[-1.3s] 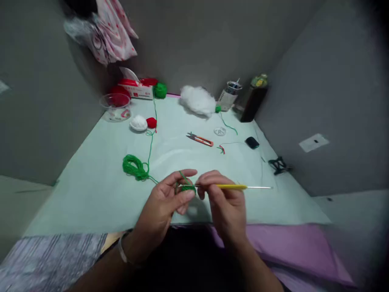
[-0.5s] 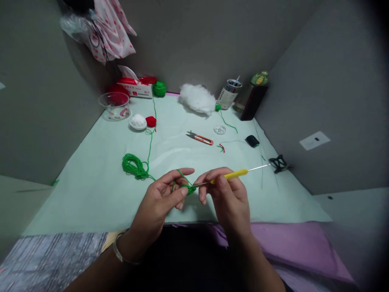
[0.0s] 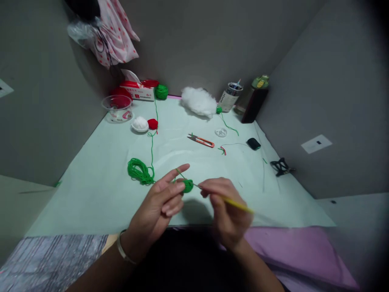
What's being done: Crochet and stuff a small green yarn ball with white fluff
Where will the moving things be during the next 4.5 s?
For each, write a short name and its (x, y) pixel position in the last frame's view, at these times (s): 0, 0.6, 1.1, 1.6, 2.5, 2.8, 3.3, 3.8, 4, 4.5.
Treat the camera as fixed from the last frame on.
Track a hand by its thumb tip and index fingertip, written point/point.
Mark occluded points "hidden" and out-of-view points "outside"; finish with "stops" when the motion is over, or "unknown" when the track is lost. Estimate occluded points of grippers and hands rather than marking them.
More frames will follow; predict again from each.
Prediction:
yellow-handled crochet hook: (232, 203) (234, 195) (227, 179) (236, 193) (219, 207) (225, 188) (225, 177) (226, 181) (226, 176) (209, 227)
small green crochet piece: (187, 186) (182, 184) (192, 191) (185, 189) (189, 190) (192, 189) (187, 194) (193, 191) (191, 191) (188, 190)
left hand: (190, 183)/(191, 166) (189, 182)/(192, 168) (191, 186)/(195, 174) (190, 190)/(191, 173) (189, 181)/(193, 169) (193, 186)/(193, 167) (186, 188)/(195, 174) (194, 190)/(194, 173) (193, 192)/(193, 174) (193, 191)/(186, 165)
right hand: (208, 191)/(198, 186) (210, 186)/(202, 182) (215, 175)/(205, 180) (216, 188)/(204, 185) (199, 194)/(192, 185) (207, 184)/(199, 182) (217, 174)/(209, 179) (212, 177)/(203, 180) (218, 173)/(206, 180) (194, 202)/(185, 196)

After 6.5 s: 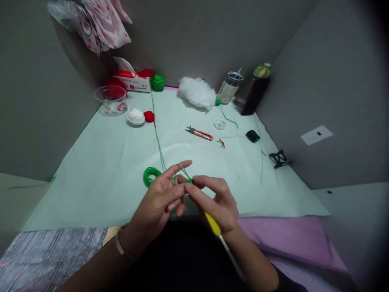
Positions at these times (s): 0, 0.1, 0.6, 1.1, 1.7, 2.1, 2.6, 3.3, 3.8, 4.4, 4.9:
yellow-handled crochet hook: (211, 221) (233, 194) (206, 212) (228, 175) (227, 207) (232, 199) (234, 180) (224, 179) (228, 170) (203, 218) (225, 187)
left hand: (192, 183)/(192, 161) (187, 177)/(191, 164) (191, 179)/(191, 160) (190, 182)/(194, 166) (187, 183)/(186, 164) (190, 184)/(188, 165) (186, 176)/(186, 159) (191, 181)/(191, 163) (189, 183)/(192, 167) (190, 185)/(185, 161) (195, 184)/(194, 164)
right hand: (193, 196)/(185, 188) (209, 184)/(199, 178) (194, 189)/(184, 183) (210, 172)/(202, 174) (205, 195)/(194, 187) (208, 194)/(197, 186) (217, 176)/(205, 176) (209, 176)/(199, 177) (218, 169)/(207, 174) (191, 196)/(182, 185) (202, 181)/(194, 178)

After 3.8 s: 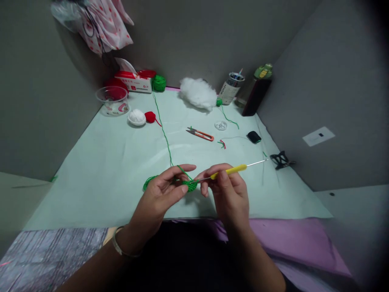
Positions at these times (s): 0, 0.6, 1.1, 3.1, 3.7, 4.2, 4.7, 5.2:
yellow-handled crochet hook: (229, 171) (204, 219) (226, 188) (310, 170) (319, 173) (339, 175) (351, 181) (227, 182)
small green crochet piece: (191, 186) (185, 183) (190, 184) (316, 179) (325, 184) (346, 185) (323, 182) (207, 206)
loose coil of green yarn: (149, 183) (149, 183) hidden (160, 147) (161, 149) (98, 121) (110, 133) (111, 134)
left hand: (190, 184)/(193, 168) (191, 186)/(186, 161) (196, 185)/(195, 165) (86, 124)/(90, 115) (151, 155)/(153, 151) (65, 98)/(62, 91) (117, 144)/(113, 130) (171, 127)/(211, 131)
right hand: (219, 170)/(208, 175) (192, 197)/(183, 185) (203, 182)/(195, 178) (318, 165)/(313, 166) (322, 165)/(315, 172) (340, 168)/(336, 180) (338, 170)/(327, 175) (221, 183)/(210, 192)

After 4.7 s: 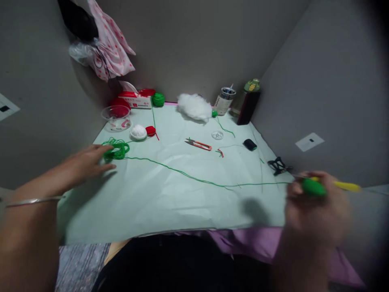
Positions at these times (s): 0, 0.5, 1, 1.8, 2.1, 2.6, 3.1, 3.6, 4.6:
yellow-handled crochet hook: (337, 185) (221, 191) (225, 187) (230, 195) (231, 187) (234, 196) (239, 194) (233, 201) (227, 185)
small green crochet piece: (314, 187) (204, 214) (204, 194) (196, 198) (193, 196) (187, 194) (187, 192) (186, 188) (192, 194)
left hand: (121, 159)/(118, 146) (170, 144)/(205, 145) (200, 193)/(197, 166) (196, 198)/(196, 172) (193, 195)/(192, 171) (191, 194)/(189, 172) (189, 187)/(189, 169) (188, 183)/(192, 174) (193, 192)/(192, 172)
right hand: (325, 175)/(316, 180) (216, 192)/(206, 200) (213, 182)/(207, 180) (211, 190)/(203, 188) (218, 183)/(208, 187) (217, 192)/(205, 193) (217, 188)/(207, 190) (208, 191)/(201, 186) (212, 183)/(202, 186)

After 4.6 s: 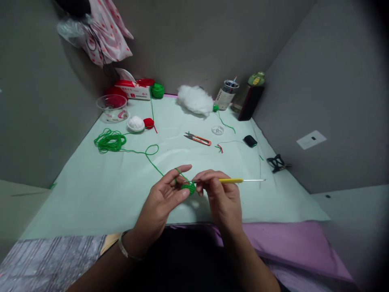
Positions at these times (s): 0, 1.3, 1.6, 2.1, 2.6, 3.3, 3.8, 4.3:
yellow-handled crochet hook: (227, 181) (236, 186) (230, 188) (230, 180) (236, 197) (227, 189) (231, 186) (230, 179)
left hand: (191, 187)/(190, 166) (187, 183)/(189, 180) (193, 188)/(197, 179) (192, 191)/(188, 168) (192, 190)/(188, 168) (195, 189)/(193, 167) (192, 184)/(192, 168) (191, 190)/(190, 169)
right hand: (211, 178)/(200, 181) (218, 179)/(207, 182) (207, 186)/(201, 185) (215, 179)/(208, 184) (213, 193)/(203, 192) (206, 184)/(198, 184) (211, 183)/(203, 183) (215, 177)/(206, 183)

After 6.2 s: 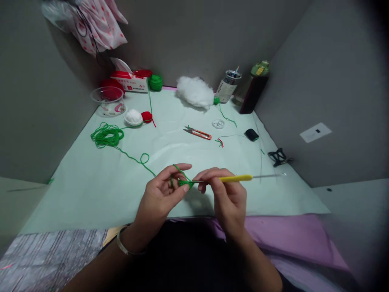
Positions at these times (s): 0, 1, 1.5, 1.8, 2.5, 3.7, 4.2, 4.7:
yellow-handled crochet hook: (232, 179) (209, 212) (227, 172) (226, 191) (206, 214) (227, 173) (212, 211) (225, 183)
left hand: (192, 183)/(191, 167) (193, 179)/(195, 165) (194, 183)/(192, 165) (188, 182)/(186, 164) (191, 187)/(184, 161) (193, 181)/(194, 166) (190, 184)/(183, 164) (196, 182)/(192, 162)
right hand: (212, 177)/(201, 180) (196, 189)/(189, 181) (211, 172)/(203, 175) (201, 188)/(192, 186) (191, 193)/(181, 187) (210, 172)/(201, 173) (193, 193)/(182, 186) (202, 179)/(193, 178)

